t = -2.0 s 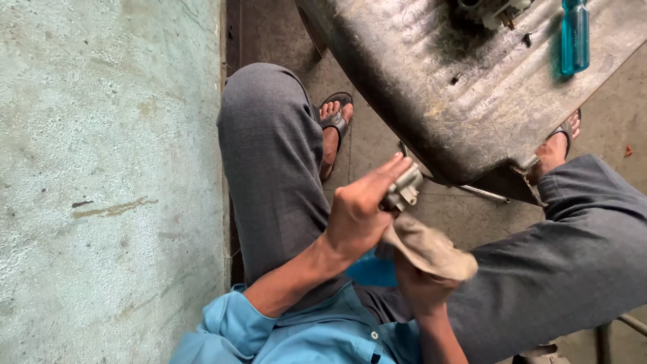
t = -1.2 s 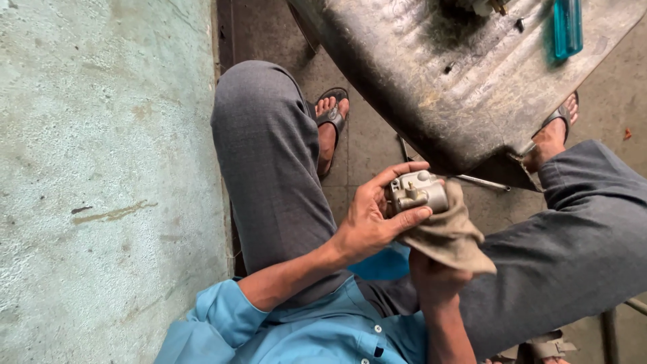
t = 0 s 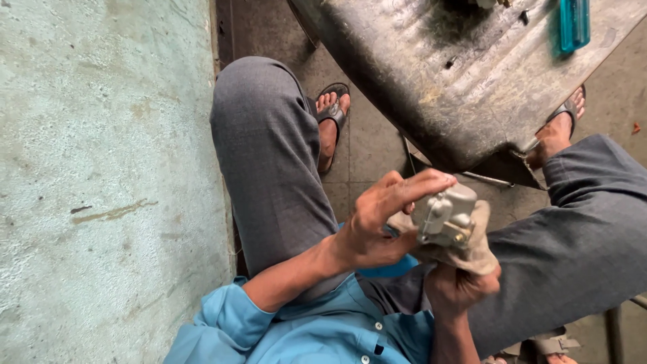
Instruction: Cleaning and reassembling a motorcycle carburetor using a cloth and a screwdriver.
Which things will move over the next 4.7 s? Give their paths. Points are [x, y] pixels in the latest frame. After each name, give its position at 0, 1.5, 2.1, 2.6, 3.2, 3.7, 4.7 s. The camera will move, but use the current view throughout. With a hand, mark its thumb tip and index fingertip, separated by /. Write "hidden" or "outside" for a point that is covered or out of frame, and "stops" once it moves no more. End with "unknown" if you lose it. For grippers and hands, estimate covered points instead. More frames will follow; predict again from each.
silver carburetor float bowl: [445, 215] [464, 265] [473, 289] [451, 253] [424, 193] [407, 183] [414, 186]
dirty beige cloth: [473, 248] [483, 225] [515, 214] [483, 230] [477, 263] [415, 241] [415, 248]
left hand: [432, 232]/[441, 185] [435, 269]/[443, 273] [442, 300]/[471, 277] [432, 258]/[445, 256] [420, 218]/[433, 170] [386, 163]/[404, 163] [393, 158]/[412, 169]
right hand: [445, 242]/[443, 233] [500, 241]/[484, 229] [563, 217]/[550, 191] [484, 261]/[510, 207] [454, 231]/[477, 227] [409, 253]/[422, 239] [378, 235]/[407, 202]

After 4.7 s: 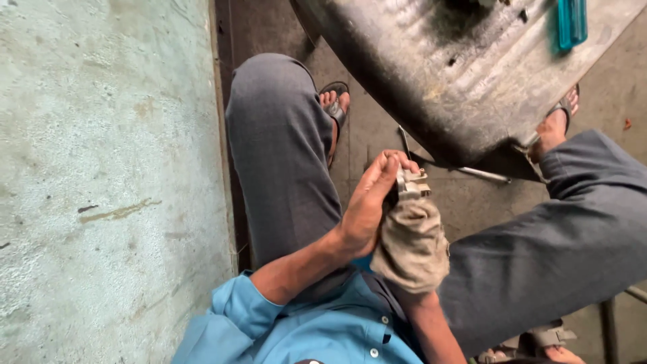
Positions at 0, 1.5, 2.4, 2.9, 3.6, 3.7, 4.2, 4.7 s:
silver carburetor float bowl: [410, 184] [413, 199] [413, 217] [406, 236] [390, 216] [387, 210] [385, 193] [379, 195]
dirty beige cloth: [412, 245] [457, 240] [451, 262] [439, 254] [422, 239] [417, 251] [464, 265] [402, 250]
left hand: [390, 157]/[407, 168] [411, 214]/[440, 195] [401, 181]/[441, 206] [407, 209]/[423, 227] [369, 183]/[408, 215] [356, 172]/[402, 199] [368, 163]/[398, 166] [342, 169]/[388, 166]
right hand: [376, 233]/[404, 200] [411, 259]/[429, 232] [408, 239]/[431, 221] [413, 256]/[434, 232] [387, 238]/[396, 232] [386, 248]/[401, 237] [521, 291]/[476, 246] [394, 264]/[397, 249]

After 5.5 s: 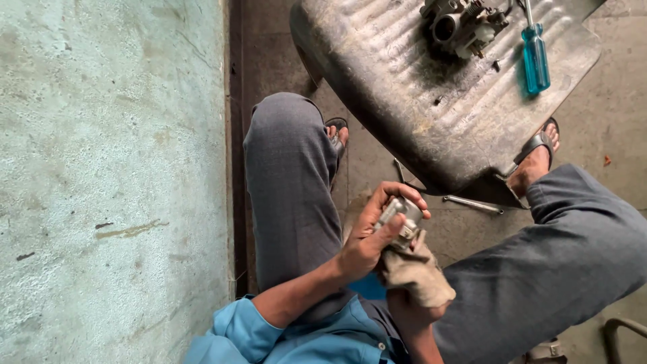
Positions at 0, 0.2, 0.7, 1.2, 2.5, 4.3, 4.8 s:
silver carburetor float bowl: [400, 220] [397, 243] [417, 243] [416, 236] [417, 256] [410, 255] [409, 251]
dirty beige cloth: [417, 273] [441, 249] [446, 243] [462, 266] [448, 270] hidden hidden
left hand: [399, 217]/[415, 200] [410, 266]/[416, 221] [424, 255]/[432, 243] [415, 264]/[433, 214] [436, 286]/[419, 246] [369, 242]/[425, 238] [373, 237]/[426, 240]
right hand: [396, 257]/[399, 270] [434, 250]/[441, 230] [434, 246]/[430, 225] [467, 263]/[459, 257] [418, 280]/[426, 271] unknown

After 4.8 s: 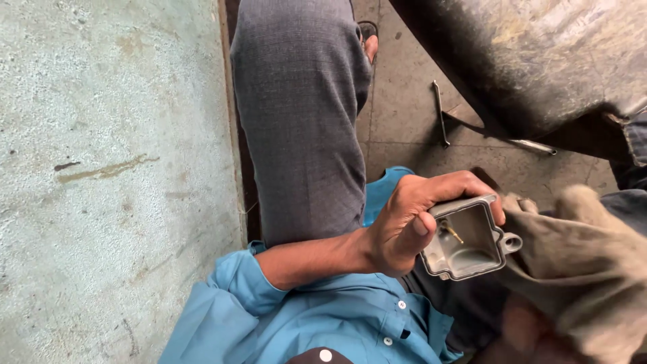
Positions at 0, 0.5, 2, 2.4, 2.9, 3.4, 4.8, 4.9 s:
silver carburetor float bowl: [467, 240] [463, 219] [460, 206] [452, 210] [449, 223] [465, 211] [452, 213] [440, 202]
dirty beige cloth: hidden hidden [483, 265] [490, 256] [496, 297] [452, 265] [481, 279] [440, 270]
left hand: [416, 222]/[488, 217] [461, 236]/[486, 206] [465, 214]/[482, 201] [479, 222]/[463, 212] [450, 190]/[472, 205] [436, 207]/[466, 204] [427, 205]/[466, 197] [420, 201]/[453, 191]

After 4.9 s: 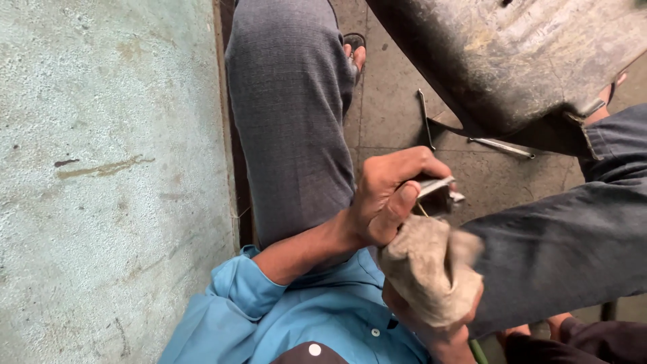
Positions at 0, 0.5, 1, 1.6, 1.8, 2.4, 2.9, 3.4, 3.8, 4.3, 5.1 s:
silver carburetor float bowl: [435, 198] [438, 211] [433, 219] [433, 226] [440, 228] [459, 242] [461, 232] [446, 220] [435, 224] [427, 227] [414, 221]
dirty beige cloth: [433, 268] [468, 253] [454, 251] [514, 262] [506, 279] [517, 259] [504, 276] [491, 247] [474, 269] [472, 231] [467, 257]
left hand: [416, 195]/[447, 189] [427, 257]/[451, 184] [432, 249]/[450, 200] [376, 204]/[458, 190] [383, 212]/[464, 196] [430, 230]/[478, 203] [442, 229]/[492, 229] [447, 214]/[480, 217] [426, 190]/[467, 191] [423, 212]/[474, 182] [400, 206]/[452, 163]
right hand: [395, 293]/[416, 265] [428, 254]/[449, 226] [411, 248]/[444, 210] [477, 322]/[491, 285] [473, 308]/[490, 276] [462, 260]/[488, 241] [448, 253]/[464, 244] [422, 242]/[441, 225] [425, 242]/[440, 232] [411, 243]/[445, 219] [445, 272]/[470, 270]

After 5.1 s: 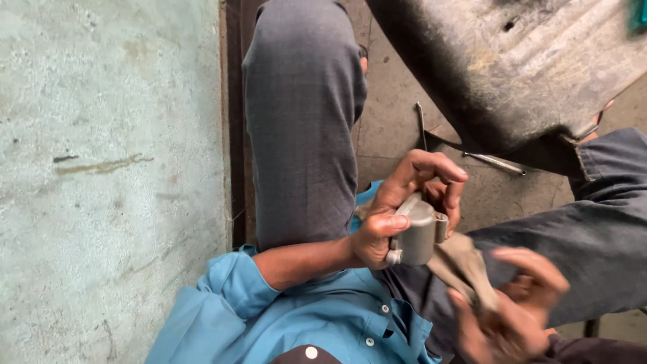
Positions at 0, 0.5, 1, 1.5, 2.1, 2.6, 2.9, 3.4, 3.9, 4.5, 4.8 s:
silver carburetor float bowl: [416, 233] [416, 234] [425, 238] [413, 220] [410, 216] [427, 223] [424, 226] [462, 235] [458, 240] [450, 235] [454, 251]
dirty beige cloth: [463, 268] [453, 274] [453, 236] [385, 265] [431, 252] [473, 196] [483, 232] [463, 284] [472, 267] [482, 253] [467, 241]
left hand: [403, 218]/[451, 178] [406, 233]/[461, 190] [419, 254]/[480, 202] [393, 197]/[452, 148] [397, 197]/[453, 162] [436, 218]/[465, 173] [423, 213]/[470, 161] [467, 256]/[487, 220] [467, 297]/[475, 206] [467, 295]/[486, 205] [463, 291]/[495, 207]
right hand: [442, 283]/[465, 281] [421, 275]/[442, 262] [428, 256]/[441, 228] [406, 252]/[410, 247] [413, 255]/[429, 254] [464, 188]/[470, 189] [469, 227]/[476, 213] [453, 267]/[459, 286] [467, 281]/[484, 277] [440, 267]/[485, 254] [442, 263]/[452, 243]

